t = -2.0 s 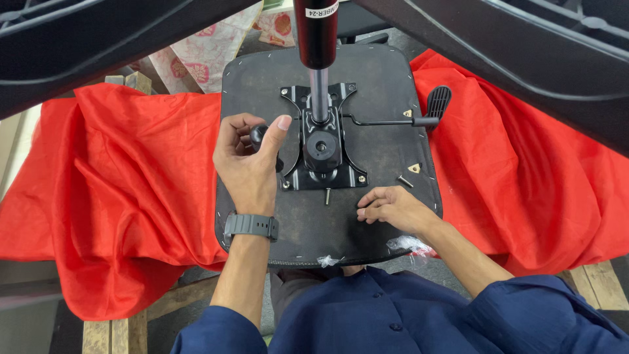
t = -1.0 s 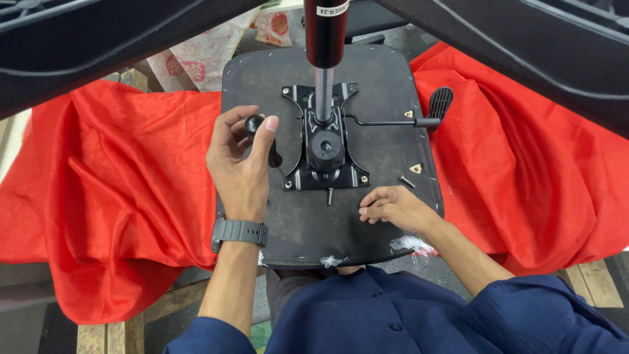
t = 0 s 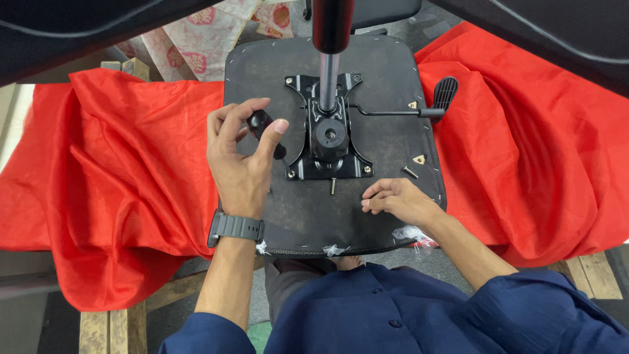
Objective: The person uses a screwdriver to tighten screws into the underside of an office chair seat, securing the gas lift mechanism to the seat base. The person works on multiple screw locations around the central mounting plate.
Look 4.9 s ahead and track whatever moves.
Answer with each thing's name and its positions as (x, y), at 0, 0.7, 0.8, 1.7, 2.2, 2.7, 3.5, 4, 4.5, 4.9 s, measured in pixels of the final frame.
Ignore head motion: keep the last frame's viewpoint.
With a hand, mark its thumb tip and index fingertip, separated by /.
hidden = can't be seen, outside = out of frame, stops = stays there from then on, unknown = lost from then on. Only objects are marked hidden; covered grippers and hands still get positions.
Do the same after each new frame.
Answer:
left hand: (286, 122)/(265, 103) (279, 121)/(268, 103) (259, 117)/(259, 99) (268, 119)/(254, 111) (261, 108)/(252, 99) (261, 101)/(261, 87) (278, 107)/(260, 98) (249, 107)/(244, 85) (257, 111)/(253, 85) (269, 108)/(260, 94)

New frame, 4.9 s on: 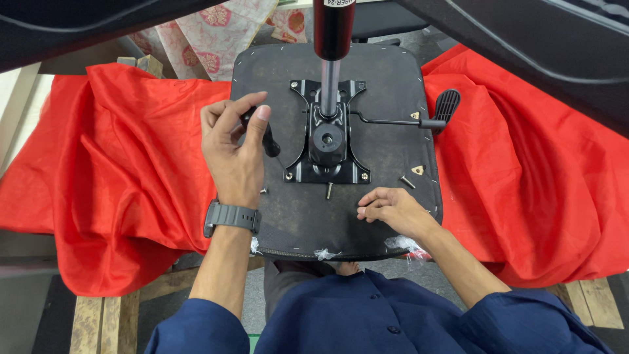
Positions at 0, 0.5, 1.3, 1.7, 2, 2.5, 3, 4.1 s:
left hand: (267, 109)/(260, 95) (279, 117)/(264, 103) (273, 112)/(262, 101) (239, 116)/(246, 100) (262, 112)/(256, 111) (246, 110)/(258, 105) (249, 107)/(254, 90) (226, 101)/(263, 133)

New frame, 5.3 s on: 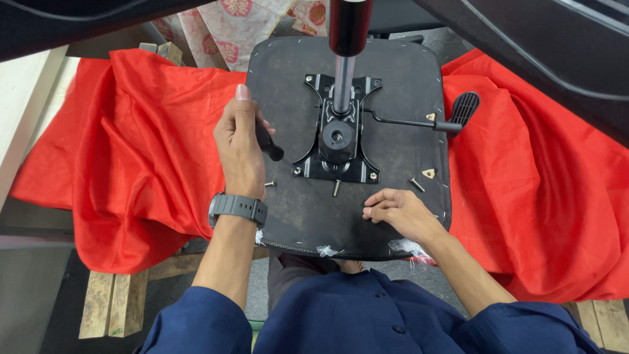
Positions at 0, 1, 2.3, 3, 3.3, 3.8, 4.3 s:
left hand: (239, 88)/(261, 118) (260, 88)/(271, 107) (223, 97)/(246, 123) (251, 92)/(268, 122) (245, 91)/(247, 104) (258, 93)/(267, 103) (249, 95)/(269, 122)

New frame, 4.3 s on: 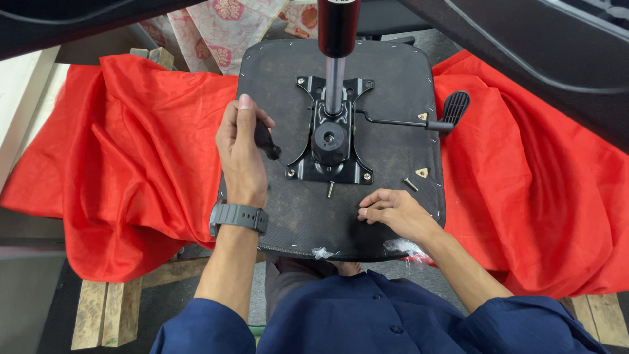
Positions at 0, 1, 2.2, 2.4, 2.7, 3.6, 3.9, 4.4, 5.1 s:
left hand: (243, 98)/(263, 124) (250, 97)/(266, 119) (258, 92)/(269, 122) (260, 92)/(259, 121) (275, 98)/(276, 123) (269, 97)/(269, 116) (253, 91)/(280, 122) (256, 96)/(250, 110) (253, 97)/(273, 118)

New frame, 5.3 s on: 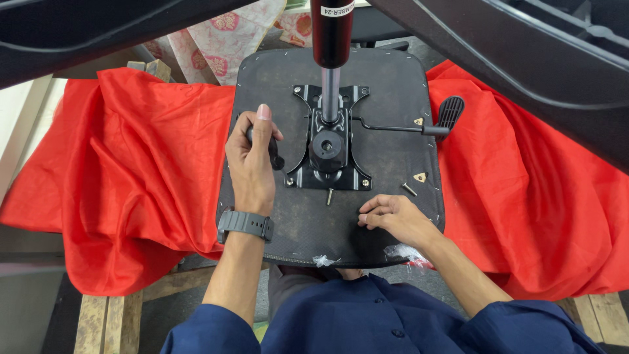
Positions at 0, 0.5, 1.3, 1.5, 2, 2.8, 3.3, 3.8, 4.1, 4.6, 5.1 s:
left hand: (261, 110)/(273, 138) (250, 111)/(249, 120) (262, 111)/(275, 134) (274, 110)/(280, 134) (254, 116)/(256, 127) (257, 119)/(272, 142) (263, 120)/(275, 144) (267, 123)/(262, 131) (264, 122)/(256, 128) (250, 120)/(268, 134) (275, 114)/(283, 148)

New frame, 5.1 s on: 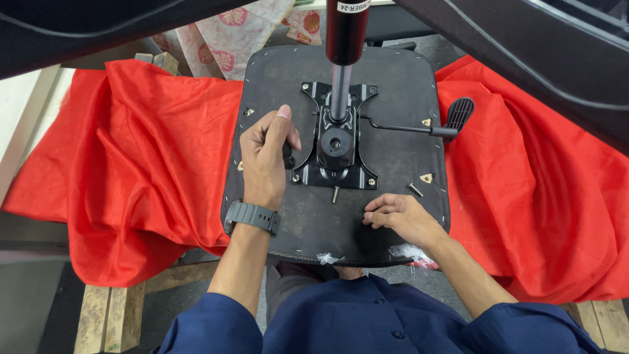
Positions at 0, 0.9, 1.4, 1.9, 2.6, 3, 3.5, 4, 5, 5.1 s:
black-handled screwdriver: (287, 155) (272, 150) (274, 154) (269, 155) (271, 152) (277, 148) (277, 141) (269, 152) (281, 149) (280, 149)
left hand: (285, 109)/(291, 144) (252, 103)/(270, 130) (256, 110)/(262, 124) (239, 111)/(271, 136) (260, 109)/(266, 137) (268, 98)/(273, 135) (299, 116)/(296, 143) (278, 110)/(269, 131) (276, 100)/(278, 116) (276, 93)/(276, 114)

